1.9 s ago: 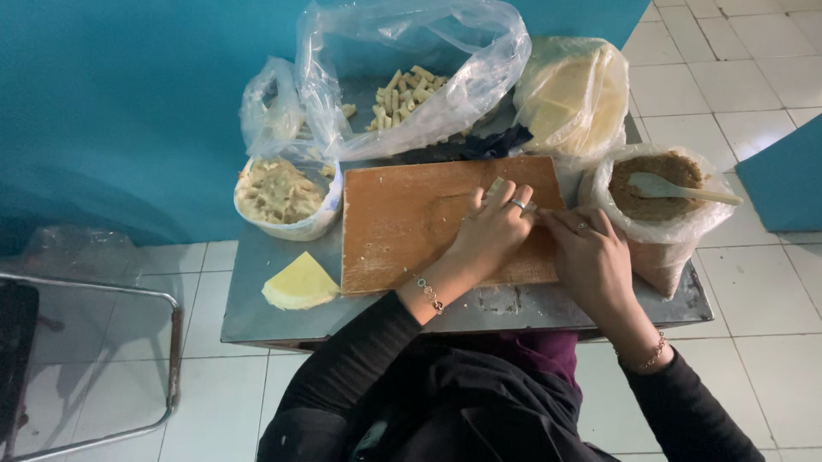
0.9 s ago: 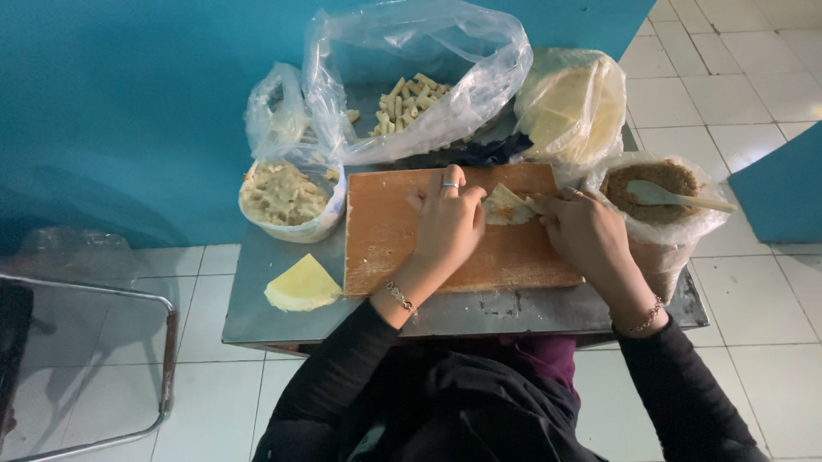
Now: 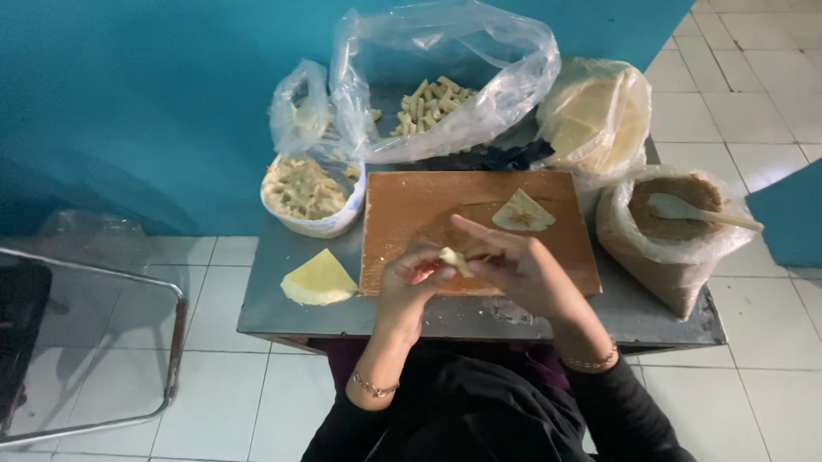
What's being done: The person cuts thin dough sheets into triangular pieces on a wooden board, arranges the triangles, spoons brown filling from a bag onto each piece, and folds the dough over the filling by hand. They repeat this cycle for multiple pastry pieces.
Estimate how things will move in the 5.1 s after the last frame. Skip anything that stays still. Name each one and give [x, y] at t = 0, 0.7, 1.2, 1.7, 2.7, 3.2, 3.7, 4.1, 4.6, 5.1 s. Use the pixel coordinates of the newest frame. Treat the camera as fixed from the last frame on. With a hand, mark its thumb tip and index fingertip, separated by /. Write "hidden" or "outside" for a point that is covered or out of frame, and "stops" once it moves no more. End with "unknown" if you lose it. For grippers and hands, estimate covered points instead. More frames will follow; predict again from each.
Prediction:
small rolled pastry: [456, 261] [290, 257] [317, 249] [381, 270] [399, 278] [399, 287] [406, 292] [405, 290] [410, 295] [413, 293]
left hand: [455, 272]/[450, 257] [290, 266]/[280, 252] [318, 257]/[310, 245] [378, 277]/[372, 267] [397, 286]/[391, 274] [404, 297]/[390, 290] [404, 297]/[398, 289] [405, 296]/[400, 291] [408, 300]/[402, 295] [414, 301]/[404, 292]
right hand: [472, 269]/[459, 234] [357, 211]/[330, 197] [361, 212]/[335, 206] [435, 286]/[394, 261] [456, 298]/[410, 269] [441, 292]/[408, 282] [442, 292]/[424, 287] [442, 296]/[418, 288] [452, 294]/[429, 290] [459, 293]/[436, 288]

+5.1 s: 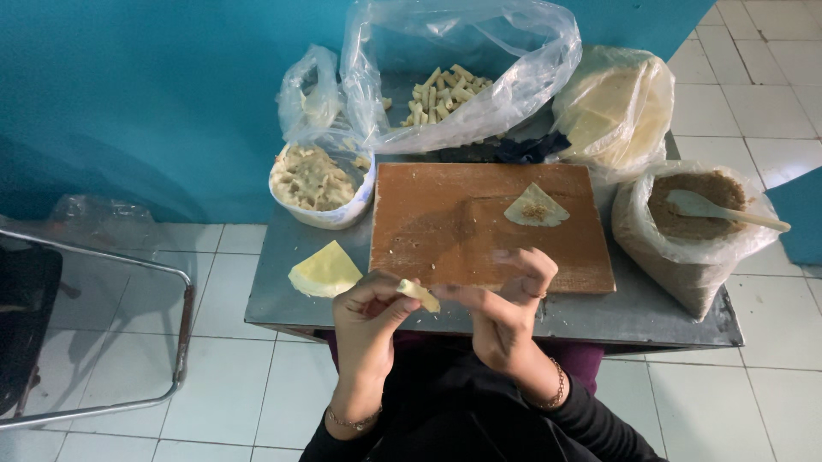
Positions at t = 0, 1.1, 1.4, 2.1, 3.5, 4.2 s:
left hand: [417, 301]/[408, 293] [419, 301]/[408, 297] [419, 296]/[406, 282] [500, 67]/outside [484, 193]/[502, 180] [485, 202]/[488, 204]
right hand: [461, 297]/[439, 292] [472, 299]/[439, 302] [483, 302]/[458, 296] [550, 244]/[550, 221] [547, 210]/[553, 204] [548, 213]/[550, 204]

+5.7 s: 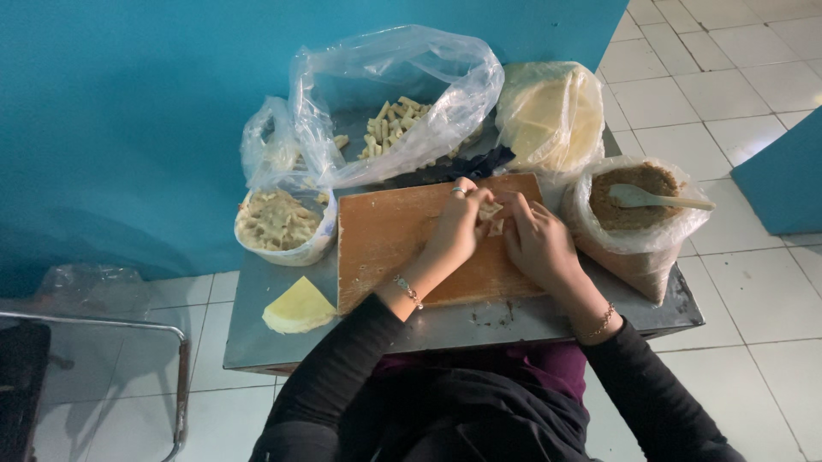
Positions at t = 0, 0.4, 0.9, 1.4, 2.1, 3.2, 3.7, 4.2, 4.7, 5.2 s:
left hand: [485, 223]/[488, 199] [499, 227]/[484, 210] [497, 224]/[482, 206] [500, 211]/[487, 215] [480, 215]/[484, 220] [485, 218]/[486, 213] [488, 213]/[482, 215] [482, 218]/[482, 215] [471, 215]/[474, 214] [465, 226]/[467, 220]
right hand: [509, 221]/[504, 200] [512, 228]/[513, 196] [506, 227]/[501, 194] [507, 217]/[502, 199] [509, 215]/[504, 209] [499, 222]/[498, 214] [503, 220]/[498, 219] [507, 215]/[498, 207] [501, 216]/[496, 208] [502, 214]/[491, 199]

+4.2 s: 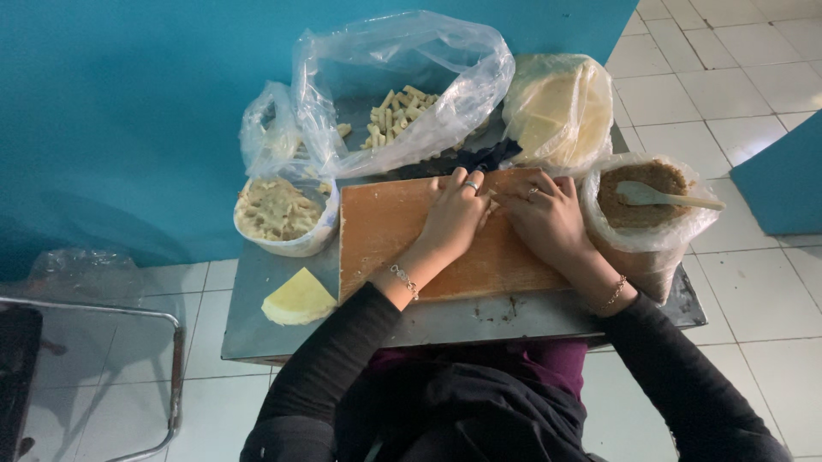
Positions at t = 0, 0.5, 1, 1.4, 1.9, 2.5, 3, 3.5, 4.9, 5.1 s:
dough wrapper with brown filling: [492, 200] [490, 196] [490, 195] [489, 190] [487, 183] [446, 159] hidden hidden hidden hidden
thin stack of yellow dough triangles: hidden hidden hidden hidden hidden [314, 284] [311, 284] [310, 280] [393, 269] [394, 269]
left hand: [483, 213]/[483, 210] [472, 210]/[475, 208] [466, 220]/[468, 215] [471, 204]/[470, 196] [423, 233]/[424, 212] [299, 294]/[287, 282] [294, 284]/[286, 281] [295, 280]/[288, 278] [402, 299]/[396, 292] [403, 299]/[398, 292]
right hand: [509, 211]/[499, 202] [502, 211]/[498, 203] [504, 209]/[492, 194] [501, 200]/[489, 171] [504, 187]/[491, 180] [457, 160]/[456, 153] [463, 105]/[449, 85] [468, 218]/[457, 202] [413, 306]/[410, 284] [415, 301]/[412, 281]

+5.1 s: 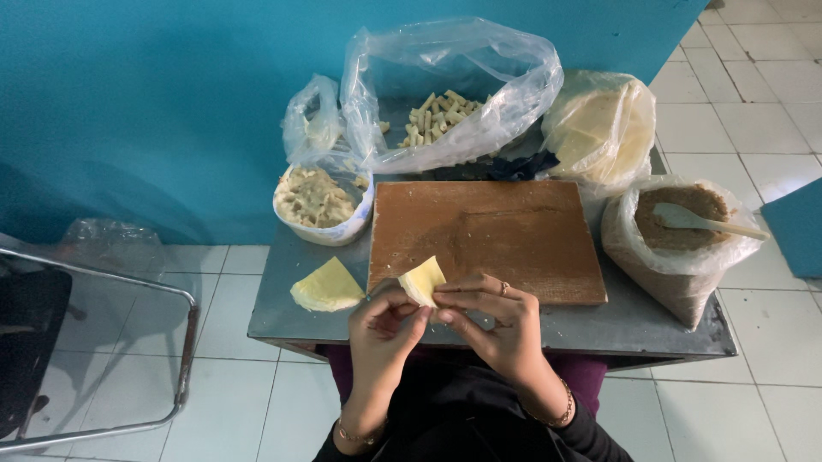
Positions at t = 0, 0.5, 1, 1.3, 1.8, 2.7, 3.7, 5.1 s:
thin stack of yellow dough triangles: [423, 280] [431, 279] [428, 278] [430, 280] [429, 284] [426, 296] [465, 295] [408, 284]
single dough triangle: hidden hidden hidden hidden [448, 306] [560, 262] [573, 277] [573, 277]
left hand: [427, 310]/[424, 302] [445, 316]/[430, 292] [432, 305]/[426, 301] [433, 305]/[431, 299] [419, 305]/[422, 296] [405, 294]/[408, 289] [460, 318]/[455, 318] [381, 286]/[389, 271]
right hand: [441, 313]/[440, 294] [444, 310]/[443, 296] [440, 313]/[443, 298] [444, 310]/[445, 297] [468, 289]/[466, 286] [571, 284]/[573, 277] [468, 324]/[477, 308] [486, 286]/[485, 278]

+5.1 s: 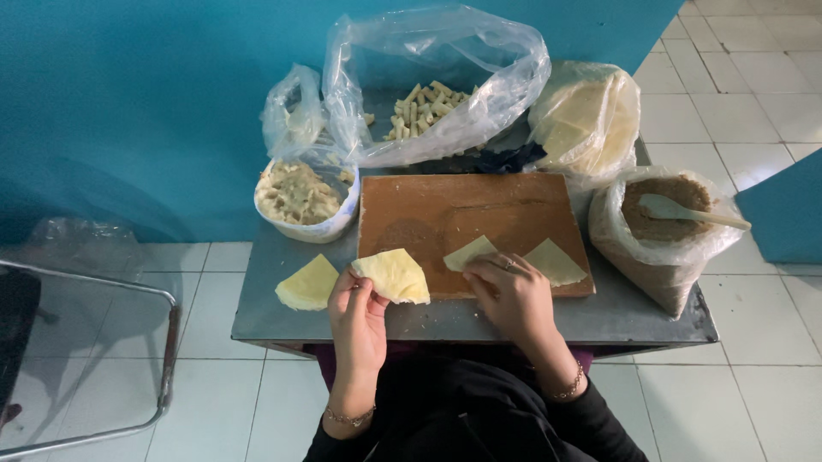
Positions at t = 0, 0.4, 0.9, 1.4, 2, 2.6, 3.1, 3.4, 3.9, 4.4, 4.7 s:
thin stack of yellow dough triangles: [393, 276] [408, 279] [439, 281] [439, 282] [454, 282] [457, 286] [439, 294] [404, 286] [347, 276] [349, 277] [365, 277]
single dough triangle: hidden hidden hidden hidden hidden hidden [482, 284] [517, 268] [418, 252] [410, 256] [413, 267]
left hand: [366, 278]/[374, 263] [383, 286]/[389, 275] [432, 299]/[434, 303] [440, 301]/[440, 301] [452, 315]/[454, 310] [456, 314]/[454, 311] [421, 293]/[420, 305] [373, 285]/[374, 284] [321, 279]/[323, 285] [321, 280]/[323, 289] [343, 283]/[343, 289]
right hand: [470, 277]/[470, 269] [471, 283]/[468, 266] [448, 316]/[456, 293] [462, 310]/[458, 300] [463, 307]/[466, 294] [469, 307]/[465, 299] [513, 269]/[498, 269] [550, 251]/[532, 247] [411, 270]/[414, 266] [402, 281]/[402, 272] [435, 265]/[426, 247]

